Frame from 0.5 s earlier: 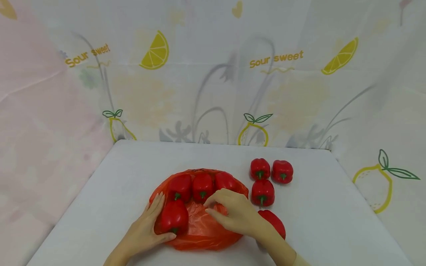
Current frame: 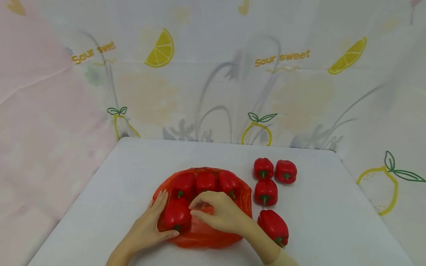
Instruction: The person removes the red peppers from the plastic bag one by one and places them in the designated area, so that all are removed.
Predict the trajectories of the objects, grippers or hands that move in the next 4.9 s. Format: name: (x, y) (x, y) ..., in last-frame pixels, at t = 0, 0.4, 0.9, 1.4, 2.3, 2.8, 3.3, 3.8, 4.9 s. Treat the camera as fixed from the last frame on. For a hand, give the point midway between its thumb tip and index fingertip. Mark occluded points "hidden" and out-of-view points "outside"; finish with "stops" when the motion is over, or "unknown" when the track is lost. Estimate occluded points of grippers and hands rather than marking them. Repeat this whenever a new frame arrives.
red bell pepper: (177, 215) (177, 215) (175, 214) (175, 216) (196, 212) (216, 207) (240, 202) (259, 199) (299, 196)
right hand: (187, 213) (175, 207) (163, 210) (163, 216) (184, 211) (205, 206) (231, 201) (248, 198) (291, 195)

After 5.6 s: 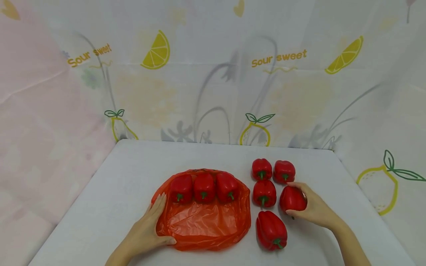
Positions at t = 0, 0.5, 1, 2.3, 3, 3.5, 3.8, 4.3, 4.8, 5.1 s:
right hand: (284, 198) (283, 198) (285, 193) (267, 202) (247, 207) (237, 206) (226, 200) (216, 189) stops

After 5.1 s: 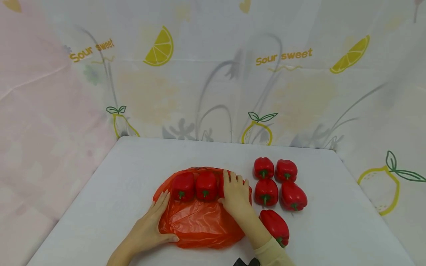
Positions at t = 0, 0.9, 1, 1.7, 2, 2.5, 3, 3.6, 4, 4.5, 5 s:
red bell pepper: (226, 185) (227, 186) (226, 185) (228, 186) (234, 188) (255, 195) (277, 198) (302, 202) (310, 208) (307, 223) (303, 229)
right hand: (218, 187) (219, 188) (218, 185) (219, 186) (225, 187) (245, 193) (268, 198) (293, 203) (300, 206) (298, 225) (289, 232)

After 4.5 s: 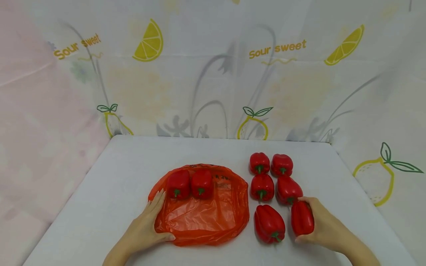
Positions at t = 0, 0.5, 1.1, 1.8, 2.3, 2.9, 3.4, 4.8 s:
right hand: (294, 220) (285, 227) (285, 226) (274, 208) (256, 200) (238, 196) (219, 199) (196, 187)

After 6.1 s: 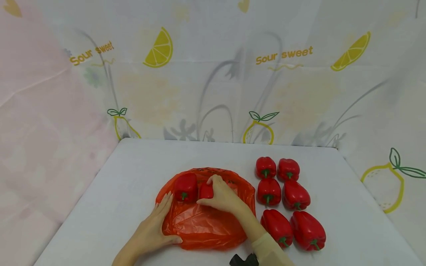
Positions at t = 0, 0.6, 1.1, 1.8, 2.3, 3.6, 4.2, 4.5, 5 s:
red bell pepper: (208, 191) (212, 189) (216, 187) (226, 189) (241, 191) (268, 193) (278, 194) (280, 194) (304, 191)
right hand: (199, 194) (204, 189) (207, 186) (218, 189) (232, 191) (260, 192) (271, 195) (272, 195) (298, 189)

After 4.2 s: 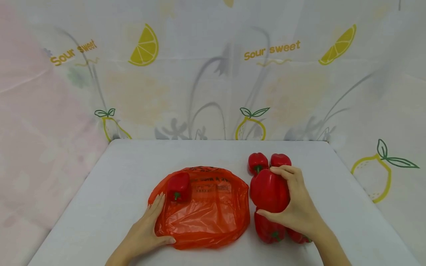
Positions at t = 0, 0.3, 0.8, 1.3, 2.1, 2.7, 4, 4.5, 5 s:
red bell pepper: (269, 191) (270, 191) (295, 186) (313, 182) (313, 174) (307, 175) (303, 172) stops
right hand: (262, 192) (263, 191) (289, 184) (307, 179) (307, 170) (299, 172) (297, 169) (296, 165) (275, 171)

